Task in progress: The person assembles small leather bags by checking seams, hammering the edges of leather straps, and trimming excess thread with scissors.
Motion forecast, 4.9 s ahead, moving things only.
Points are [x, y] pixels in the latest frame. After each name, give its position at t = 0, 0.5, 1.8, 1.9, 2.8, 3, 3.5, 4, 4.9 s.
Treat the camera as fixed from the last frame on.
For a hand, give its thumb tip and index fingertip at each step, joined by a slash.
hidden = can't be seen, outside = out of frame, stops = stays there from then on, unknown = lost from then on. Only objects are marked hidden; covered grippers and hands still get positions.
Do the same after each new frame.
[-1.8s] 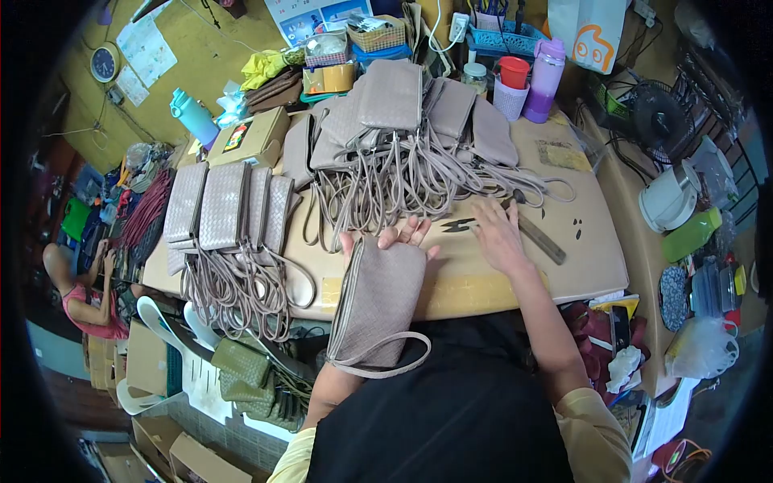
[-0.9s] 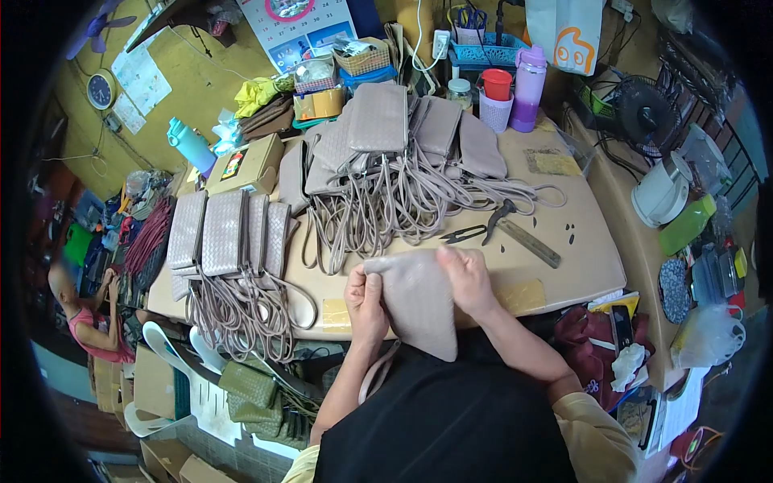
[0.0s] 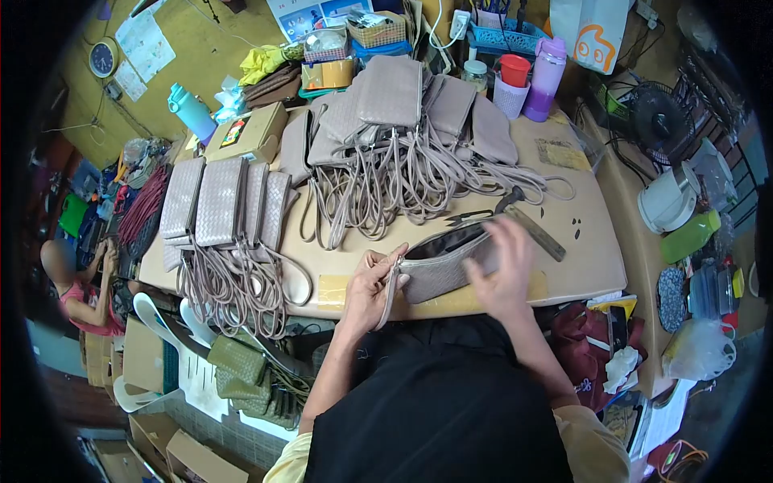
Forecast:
taupe woven wristlet pouch: [444, 266] [479, 256] [432, 290] [430, 290] [424, 274] [433, 281] [366, 232] [391, 275] [422, 285]
wooden-handled hammer: [534, 229] [534, 229] [534, 229] [534, 229] [534, 229] [534, 229] [534, 229] [534, 229] [514, 293]
left hand: [405, 280]/[403, 244] [364, 327]/[367, 286] [352, 266]/[357, 271] [349, 268]/[354, 272] [371, 269]/[371, 260] [376, 274]/[384, 268] [272, 211]/[284, 217] [327, 229]/[326, 231] [456, 332]/[467, 294]
right hand: [474, 259]/[492, 224] [416, 283]/[419, 277] [497, 263]/[505, 241] [497, 263]/[503, 246] [476, 242]/[473, 246] [493, 247]/[483, 252] [421, 301]/[424, 292] [506, 334]/[503, 330] [513, 313]/[523, 302]

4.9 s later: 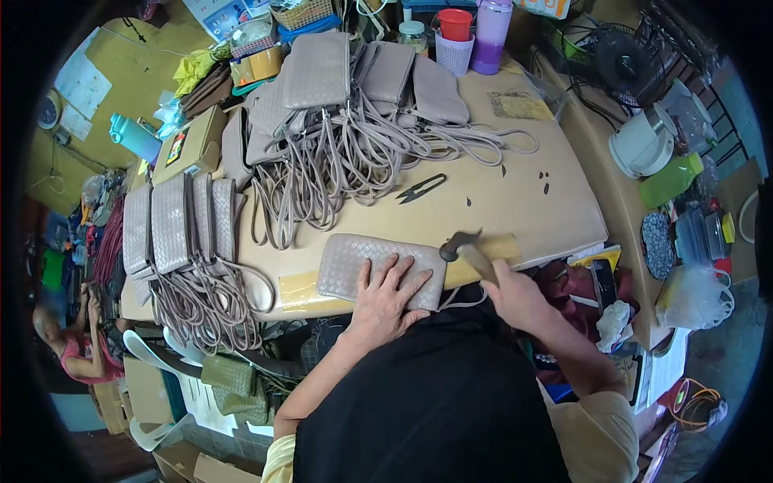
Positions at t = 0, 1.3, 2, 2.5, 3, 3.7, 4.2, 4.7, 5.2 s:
taupe woven wristlet pouch: [380, 270] [395, 281] [399, 275] [403, 275] [391, 279] [375, 184] [378, 255] [366, 271] [195, 224]
wooden-handled hammer: [482, 264] [379, 242] [446, 246] [499, 268] [485, 185] stops
left hand: [426, 314]/[429, 273] [390, 310]/[399, 271] [388, 310]/[400, 270] [386, 310]/[399, 270] [340, 288]/[343, 278] [307, 261]/[315, 228] [361, 262]/[338, 231] [377, 267]/[316, 217] [214, 284]/[213, 267]
right hand: [485, 285]/[495, 272] [383, 247]/[356, 217] [451, 260]/[434, 223] [504, 285]/[497, 256] [448, 245]/[440, 202] [424, 226]/[415, 231] [391, 253]/[399, 252] [382, 281]/[384, 253] [404, 242]/[400, 216]

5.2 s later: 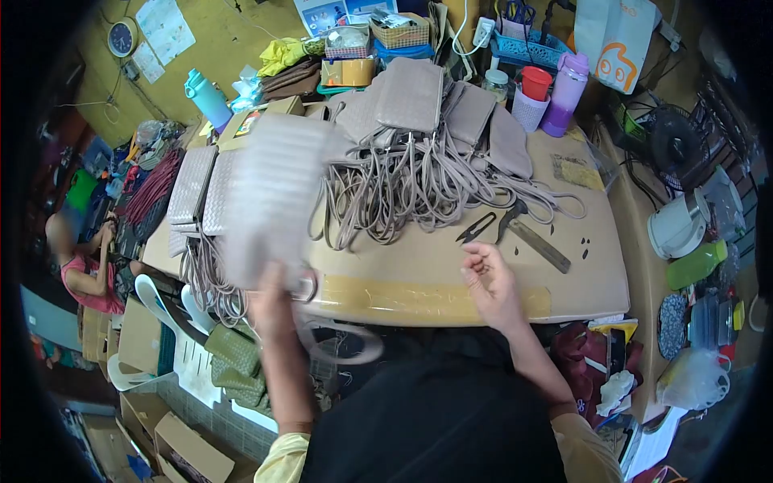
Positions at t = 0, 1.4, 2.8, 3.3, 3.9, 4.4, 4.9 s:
taupe woven wristlet pouch: [275, 199] [195, 186] stops
taupe woven wristlet pouch: hidden [261, 111] [431, 263] [440, 262] [429, 266] [458, 325] [466, 301]
black thread snips: [476, 227] [480, 246] [455, 302] [450, 299] [460, 297] [469, 278] [447, 290]
left hand: [273, 260]/[273, 245] [267, 137]/[250, 120] [411, 296]/[407, 299] [418, 291]/[418, 294] [434, 314]/[420, 301] [415, 283]/[421, 280] [421, 297]/[423, 281]
right hand: [462, 271]/[463, 248] [471, 243]/[475, 234] [440, 289]/[433, 281] [456, 311]/[458, 286] [449, 301]/[448, 276] [462, 281]/[453, 266] [464, 293]/[448, 284]

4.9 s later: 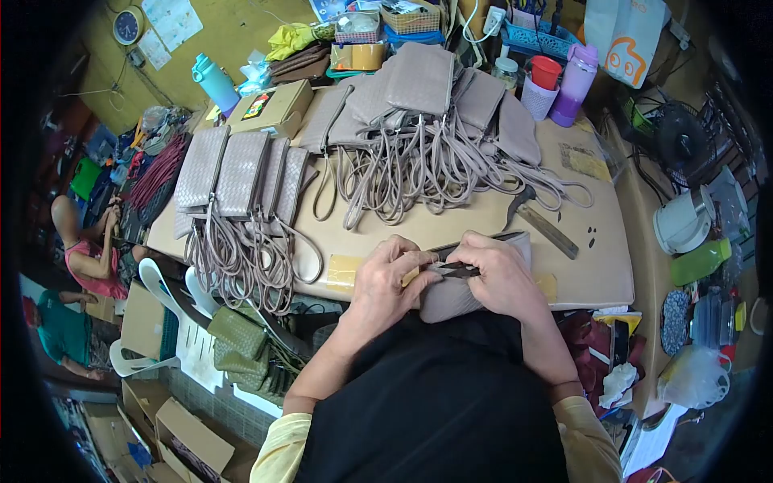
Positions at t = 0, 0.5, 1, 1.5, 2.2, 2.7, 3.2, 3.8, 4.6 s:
taupe woven wristlet pouch: [475, 280] [479, 261] [471, 261] [449, 300] [468, 277] [463, 268] [432, 283] [458, 256] [460, 265]
black thread snips: [457, 269] [444, 255] [458, 245] [466, 256] [438, 256] [427, 257] [449, 255] [493, 247] [486, 238]
left hand: [429, 276]/[432, 260] [422, 256]/[419, 264] [425, 276]/[410, 251] [429, 273]/[410, 245] [419, 266]/[419, 258] [404, 259]/[400, 261] [396, 269]/[393, 267] [389, 237]/[360, 190] [427, 239]/[419, 241]
right hand: [473, 273]/[457, 264] [459, 256]/[447, 250] [451, 249]/[447, 242] [440, 253]/[443, 247] [429, 263]/[437, 237] [431, 266]/[431, 247] [411, 295]/[438, 236] [458, 263]/[455, 237] [453, 259]/[443, 237]

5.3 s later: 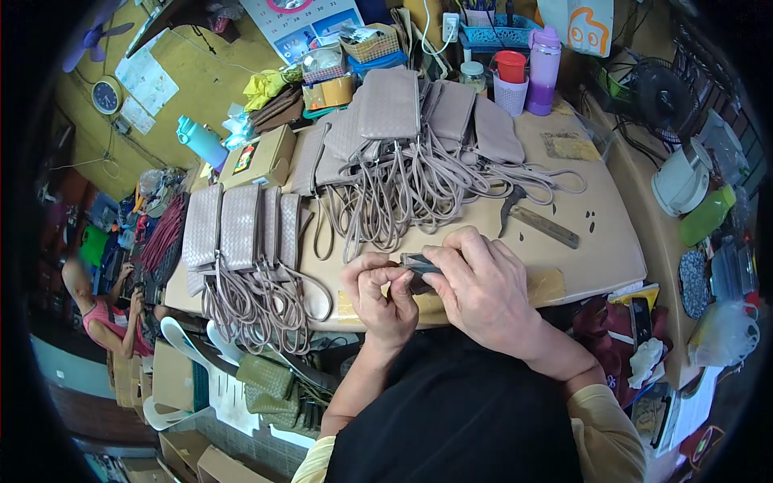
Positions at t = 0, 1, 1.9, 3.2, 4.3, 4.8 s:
taupe woven wristlet pouch: [423, 280] [419, 238] [420, 248] [435, 319] [436, 305] [440, 307]
black thread snips: [420, 264] [418, 264] [459, 261] [462, 250] [473, 247] [477, 246]
left hand: [406, 265]/[401, 271] [399, 266]/[402, 270] [439, 278]/[407, 236] [426, 279]/[427, 263] [420, 268]/[416, 277] [436, 278]/[433, 285]
right hand: [436, 282]/[436, 259] [432, 274]/[432, 253] [459, 261]/[440, 245] [440, 256]/[438, 267] [457, 257]/[457, 260] [460, 259]/[460, 260]

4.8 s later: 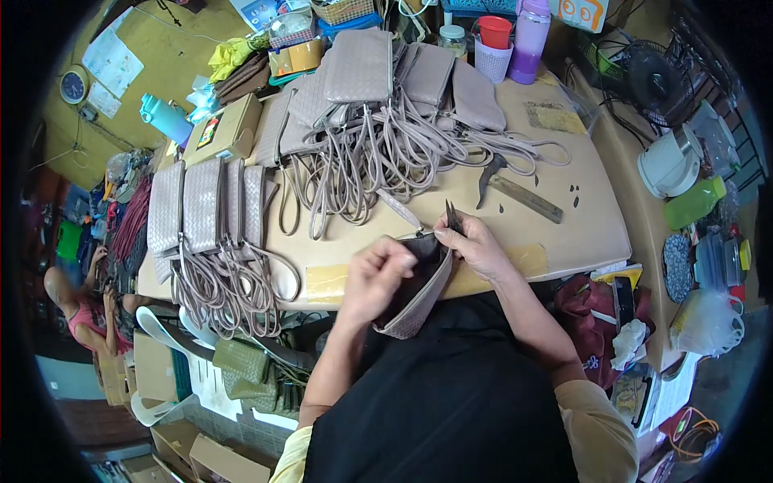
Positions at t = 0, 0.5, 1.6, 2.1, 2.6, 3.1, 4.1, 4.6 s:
black thread snips: [454, 219] [452, 217] [446, 218] [429, 237] [452, 246] [452, 226] [434, 224] [427, 245]
left hand: [409, 255]/[407, 262] [398, 251]/[401, 232] [400, 245]/[403, 229] [401, 234]/[402, 231] [374, 230]/[371, 237] [385, 253]/[384, 225] [396, 247]/[402, 237] [389, 238]/[389, 242]
right hand: [435, 233]/[436, 234] [435, 229]/[436, 233] [428, 228]/[432, 226] [432, 248]/[433, 230] [432, 244]/[443, 234] [435, 230]/[433, 225] [410, 230]/[417, 225] [421, 258]/[427, 237]

